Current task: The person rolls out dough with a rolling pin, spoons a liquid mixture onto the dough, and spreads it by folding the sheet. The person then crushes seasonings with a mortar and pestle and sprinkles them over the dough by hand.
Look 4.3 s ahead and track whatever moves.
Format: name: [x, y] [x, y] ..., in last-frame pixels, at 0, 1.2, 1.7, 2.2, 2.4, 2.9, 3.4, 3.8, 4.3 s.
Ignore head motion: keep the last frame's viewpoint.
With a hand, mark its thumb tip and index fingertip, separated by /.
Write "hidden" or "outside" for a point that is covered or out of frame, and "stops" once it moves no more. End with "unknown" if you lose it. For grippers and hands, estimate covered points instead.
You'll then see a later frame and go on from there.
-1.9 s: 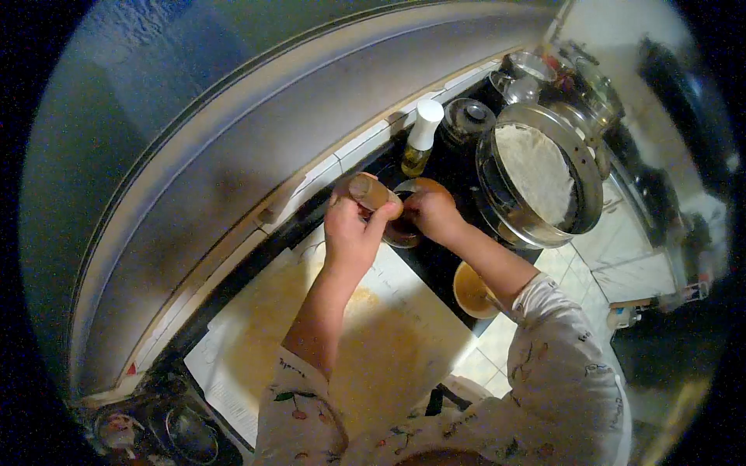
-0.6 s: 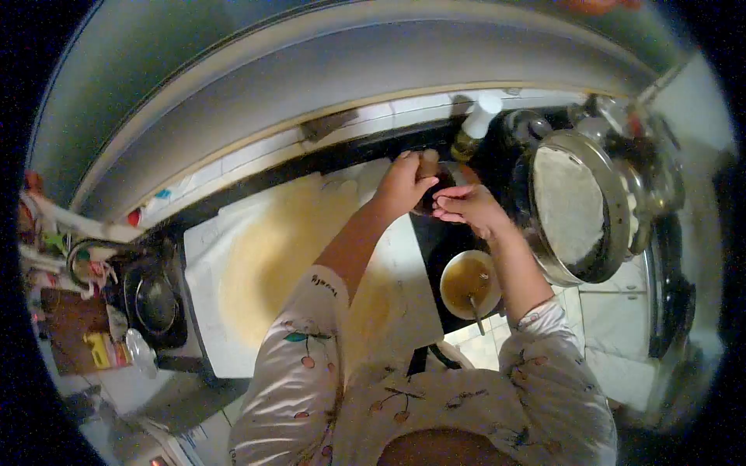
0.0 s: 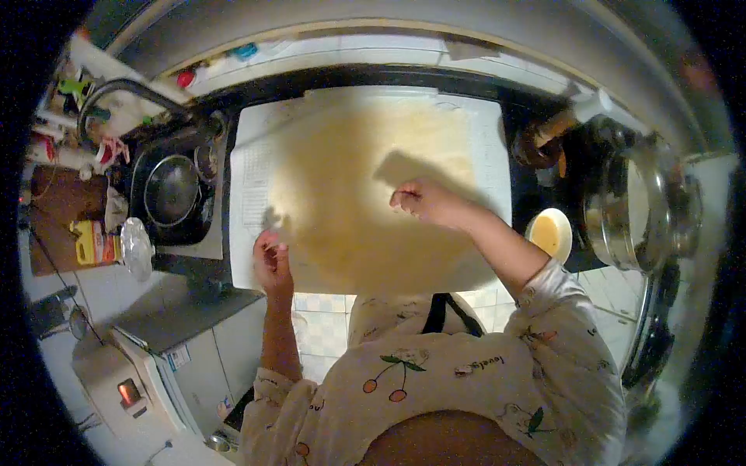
crushed dark seasoning: [396, 204] [409, 128] [452, 168] [470, 168] [463, 222] [387, 208] [460, 212] [422, 210] [365, 185]
left hand: [281, 248]/[271, 234] [270, 235]/[262, 224] stops
right hand: [396, 205]/[394, 206] [401, 120]/[399, 123] [447, 164]/[444, 160] [466, 168]/[462, 167] [460, 222]/[458, 219] [384, 206]/[378, 205] [452, 212]/[449, 210] [417, 211]/[411, 208] [401, 188]/[398, 183]

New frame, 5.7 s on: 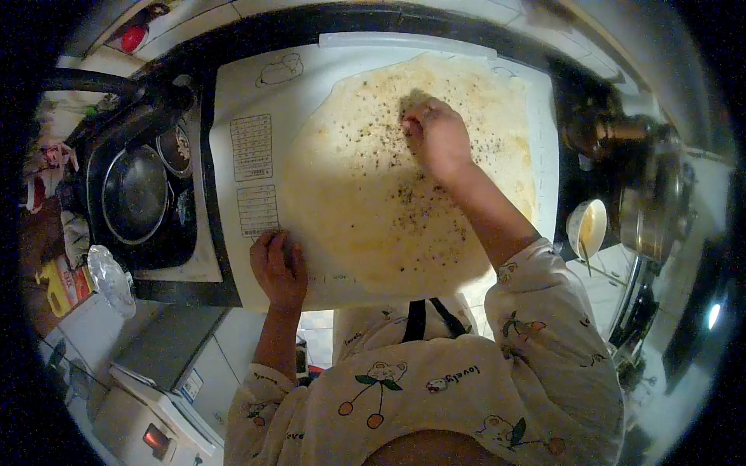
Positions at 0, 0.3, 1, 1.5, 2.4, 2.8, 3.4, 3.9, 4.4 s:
right hand: [411, 121]/[414, 117] [435, 112]/[433, 107] [422, 122]/[421, 115] [401, 89]/[403, 85] [399, 86]/[405, 78] [403, 90]/[404, 82] [402, 92]/[411, 86] [413, 219]/[416, 218] [443, 226]/[442, 221]

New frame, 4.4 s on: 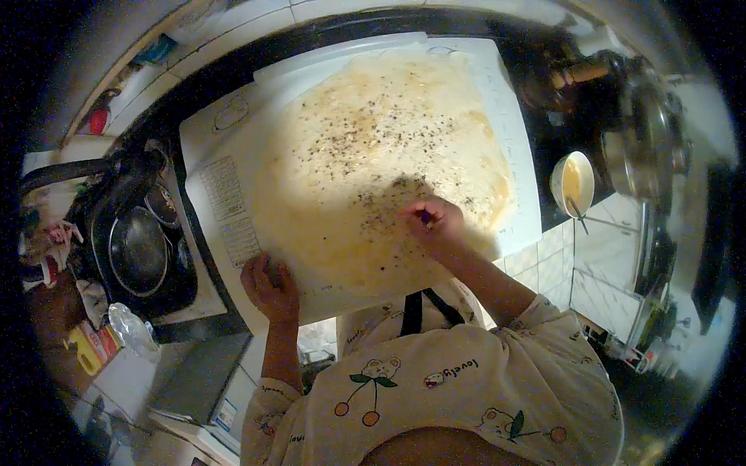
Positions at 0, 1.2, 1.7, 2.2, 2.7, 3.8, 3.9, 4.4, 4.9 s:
left hand: [279, 265]/[264, 256] [278, 264]/[264, 257] [278, 266]/[263, 257] [293, 277]/[293, 257] [521, 327]/[567, 313] [298, 292]/[346, 283] [295, 284]/[332, 276] [312, 254]/[354, 254] [323, 242]/[363, 241]
right hand: [407, 219]/[406, 215] [427, 148]/[430, 143] [434, 143]/[433, 140] [457, 232]/[453, 235] [543, 356]/[537, 358] [462, 213]/[462, 206] [448, 200]/[449, 193] [443, 185]/[444, 179] [437, 187]/[439, 191]

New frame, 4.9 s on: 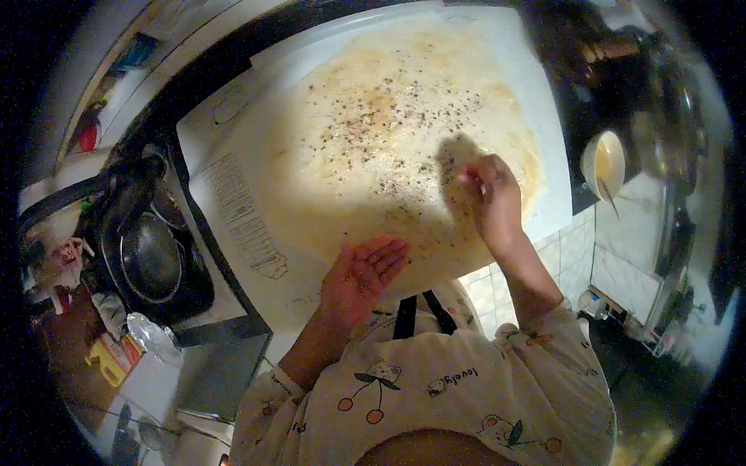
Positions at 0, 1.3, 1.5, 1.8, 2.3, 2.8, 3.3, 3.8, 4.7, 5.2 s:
left hand: [345, 241]/[389, 237] [305, 250]/[344, 242] [307, 255]/[347, 244] [328, 240]/[353, 231] [258, 244]/[277, 224] [264, 254]/[287, 235] [268, 249]/[293, 231] unknown
right hand: [468, 173]/[470, 178] [338, 174]/[336, 164] [348, 180]/[349, 173] [340, 297]/[328, 282] [368, 222]/[361, 209] [397, 145]/[380, 118] [418, 139]/[405, 111] [396, 160]/[377, 136] [387, 155]/[369, 127] [385, 209]/[374, 185]

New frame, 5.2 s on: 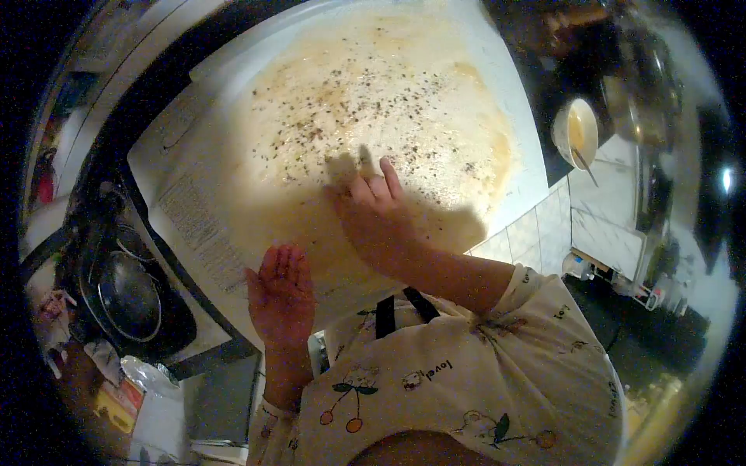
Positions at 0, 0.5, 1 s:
left hand: [246, 271]/[273, 252] [253, 267]/[286, 249] [256, 276]/[289, 258]
right hand: [349, 212]/[334, 189] [448, 199]/[436, 166] [448, 220]/[437, 193]

